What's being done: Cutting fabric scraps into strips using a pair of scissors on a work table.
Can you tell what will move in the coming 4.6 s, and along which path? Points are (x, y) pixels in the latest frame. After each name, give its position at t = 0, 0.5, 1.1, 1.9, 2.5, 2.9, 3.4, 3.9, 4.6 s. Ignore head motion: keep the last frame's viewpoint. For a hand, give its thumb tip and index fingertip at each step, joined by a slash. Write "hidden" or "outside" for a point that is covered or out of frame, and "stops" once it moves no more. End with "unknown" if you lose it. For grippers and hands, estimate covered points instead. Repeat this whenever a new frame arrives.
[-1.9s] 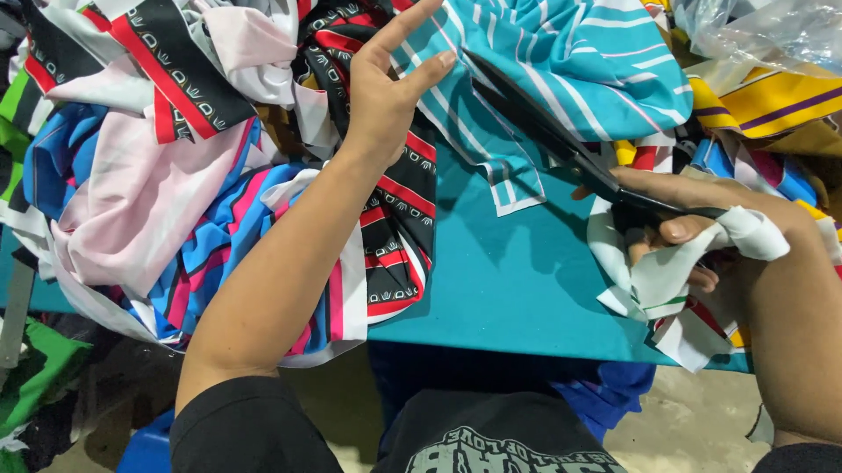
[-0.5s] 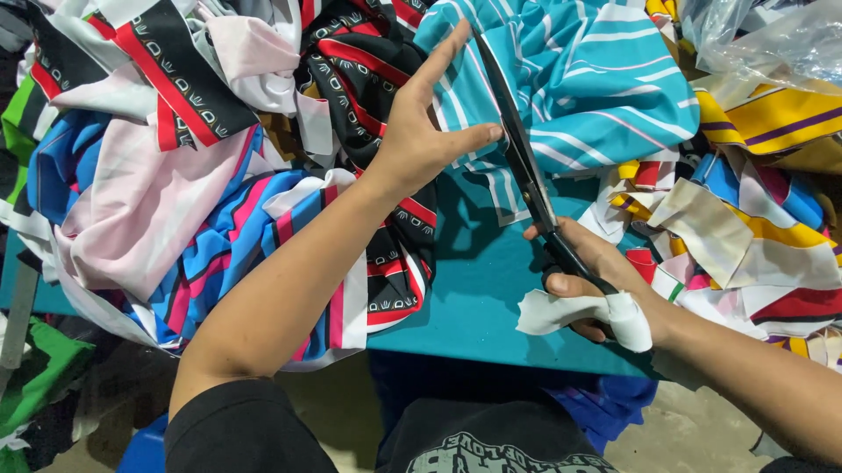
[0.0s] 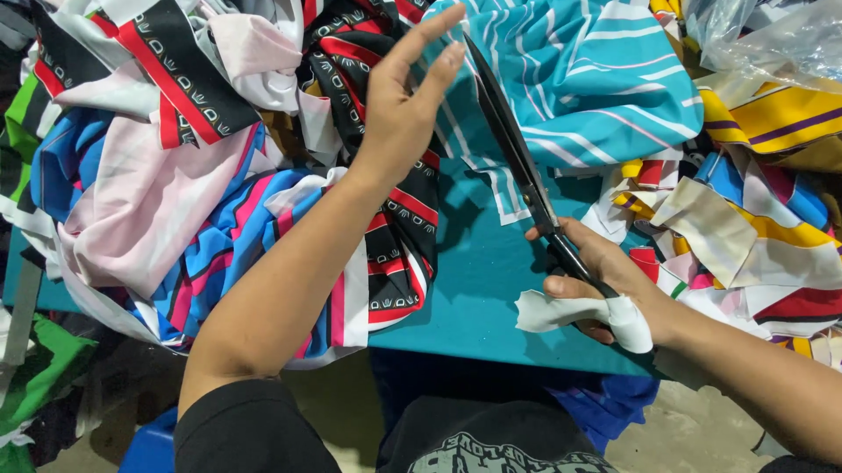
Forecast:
left hand: (450, 59)/(452, 13) (464, 81)/(464, 30) (485, 97)/outside (480, 104)/(463, 19) (487, 109)/(468, 27) (482, 109)/(467, 29) (495, 129)/(465, 22) (498, 128)/(470, 25) (493, 121)/(479, 32)
right hand: (548, 283)/(524, 244) (552, 288)/(524, 245) (566, 295)/(529, 243) (563, 292)/(527, 243) (562, 295)/(527, 241) (558, 290)/(525, 242) (566, 298)/(527, 241) (544, 294)/(524, 248) (553, 304)/(526, 248)

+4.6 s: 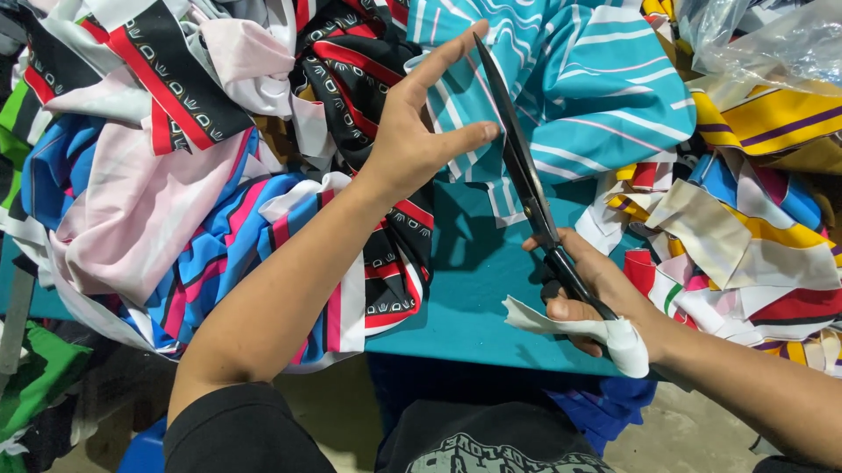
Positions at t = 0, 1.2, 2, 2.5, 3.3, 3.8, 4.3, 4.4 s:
left hand: (487, 125)/(472, 36) (478, 109)/(467, 35) (490, 126)/(465, 33) (481, 105)/(468, 33) (462, 89)/(457, 28) (464, 96)/(420, 8) (469, 101)/(459, 37) (471, 109)/(462, 36)
right hand: (549, 308)/(522, 251) (545, 300)/(521, 252) (542, 295)/(521, 248) (548, 300)/(520, 248) (539, 293)/(522, 248) (543, 302)/(519, 251) (551, 306)/(521, 250) (551, 307)/(521, 248)

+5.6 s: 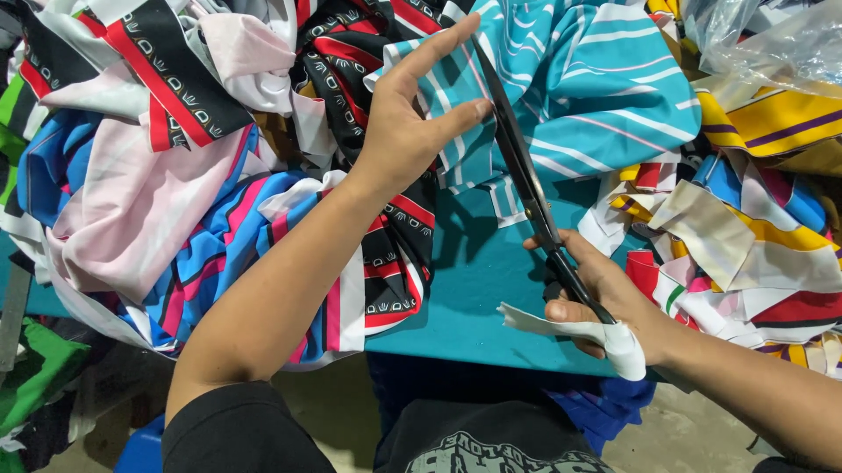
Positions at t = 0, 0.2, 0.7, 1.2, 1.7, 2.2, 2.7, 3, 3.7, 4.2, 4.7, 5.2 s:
left hand: (477, 102)/(466, 27) (486, 121)/(466, 25) (493, 129)/(470, 28) (479, 104)/(471, 32) (485, 124)/(467, 31) (491, 125)/(470, 29) (472, 99)/(466, 29) (479, 107)/(462, 25) (493, 136)/(466, 30) (469, 100)/(456, 25) (485, 118)/(465, 25) (485, 122)/(463, 24)
right hand: (548, 308)/(523, 248) (553, 315)/(524, 252) (535, 303)/(523, 253) (550, 308)/(525, 250) (543, 303)/(525, 250) (554, 313)/(529, 248) (546, 308)/(524, 241) (560, 314)/(529, 219) (581, 313)/(539, 218) (550, 318)/(538, 217) (585, 311)/(546, 210) (569, 314)/(547, 208)

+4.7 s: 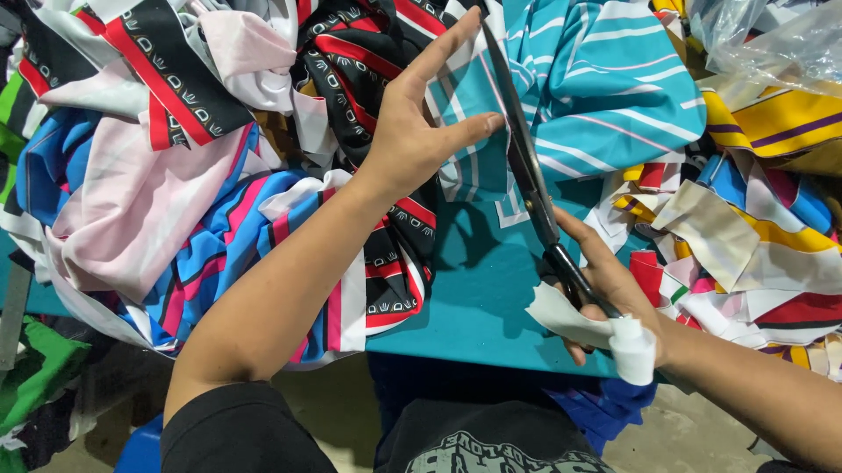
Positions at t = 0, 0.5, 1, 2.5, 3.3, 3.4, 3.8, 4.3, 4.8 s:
black scissors with cloth-wrapped handle: (538, 202) (534, 201) (535, 199) (534, 202) (532, 203) (534, 203) (534, 199) (539, 186) (563, 154)
teal and white fabric strip: hidden hidden hidden hidden hidden hidden hidden (483, 149) (513, 189)
left hand: (487, 118)/(467, 24) (487, 122)/(465, 23) (494, 132)/(463, 22) (466, 91)/(493, 81) (469, 97)/(499, 86) (470, 97)/(497, 88) (479, 104)/(507, 94) (483, 110)/(512, 104) (535, 188)/(526, 195)
right hand: (587, 314)/(548, 212) (571, 316)/(549, 208) (574, 312)/(550, 206) (568, 320)/(549, 212) (549, 322)/(548, 215) (548, 324)/(546, 212) (548, 319)/(551, 212) (575, 300)/(549, 197) (589, 257)/(580, 149)

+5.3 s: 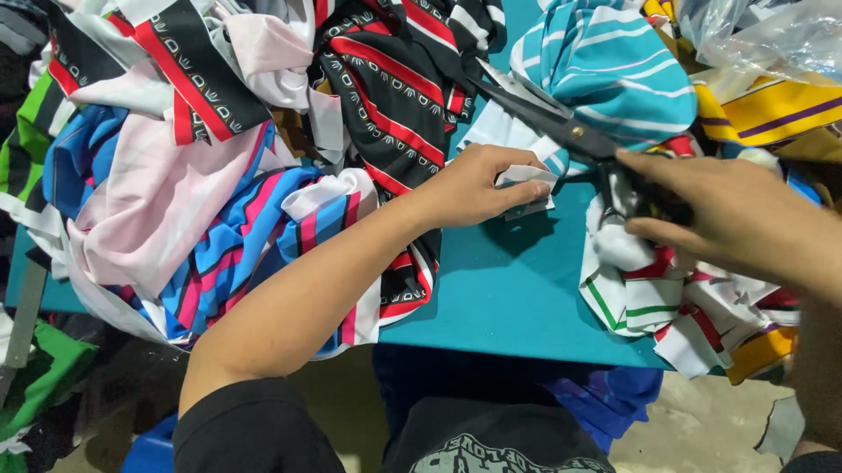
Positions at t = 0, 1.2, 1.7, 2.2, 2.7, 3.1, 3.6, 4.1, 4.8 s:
teal and white fabric strip: (526, 189) (578, 226) (596, 184) (590, 183) (584, 182) (581, 189) (571, 223) (609, 173) (593, 204)
left hand: (541, 187)/(552, 182) (595, 215)/(590, 216) (580, 94)/(583, 68) (772, 247)/(752, 231) (684, 399)/(683, 366) (641, 381)/(662, 354) (579, 221)/(570, 212) (496, 139)/(467, 142) (589, 194)/(612, 185)
right hand: (632, 236)/(620, 149) (560, 224)/(558, 230) (590, 221)/(570, 216) (555, 264)/(554, 252) (596, 165)/(596, 157) (583, 197)/(579, 169) (577, 231)/(562, 231) (680, 202)/(647, 203) (581, 212)/(579, 136)

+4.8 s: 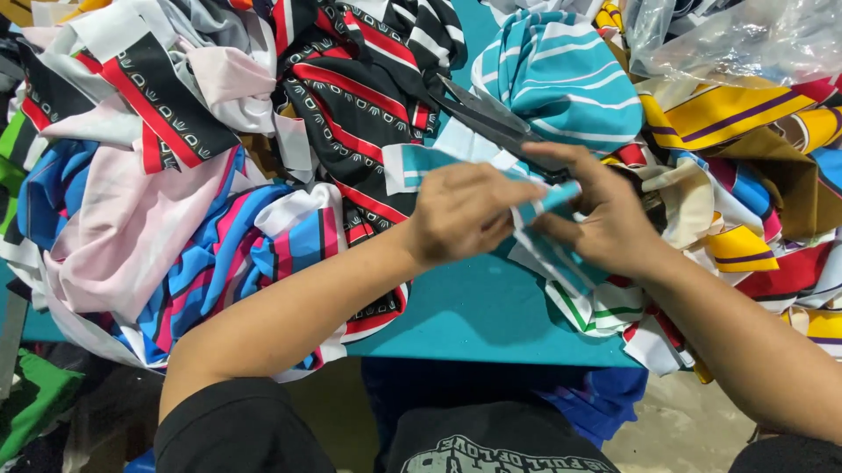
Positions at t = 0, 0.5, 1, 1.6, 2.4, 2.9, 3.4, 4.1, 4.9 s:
teal and white fabric strip: (542, 210) (541, 194) (569, 174) (562, 186) (544, 228) (536, 188) (549, 184) (529, 191) (524, 198)
left hand: (535, 201)/(553, 192) (494, 171)/(509, 162) (465, 150)/(493, 113) (524, 183)/(531, 146) (541, 222)/(550, 188) (506, 178)/(509, 156) (531, 198)/(527, 187) (527, 182)/(529, 182) (529, 182)/(533, 182)
right hand: (535, 218)/(528, 145) (536, 228)/(530, 205) (576, 170)/(576, 139) (563, 191)/(548, 176) (547, 241)/(526, 229) (575, 210)/(562, 203) (570, 196)/(564, 190) (546, 216)/(537, 161) (559, 194)/(561, 130)

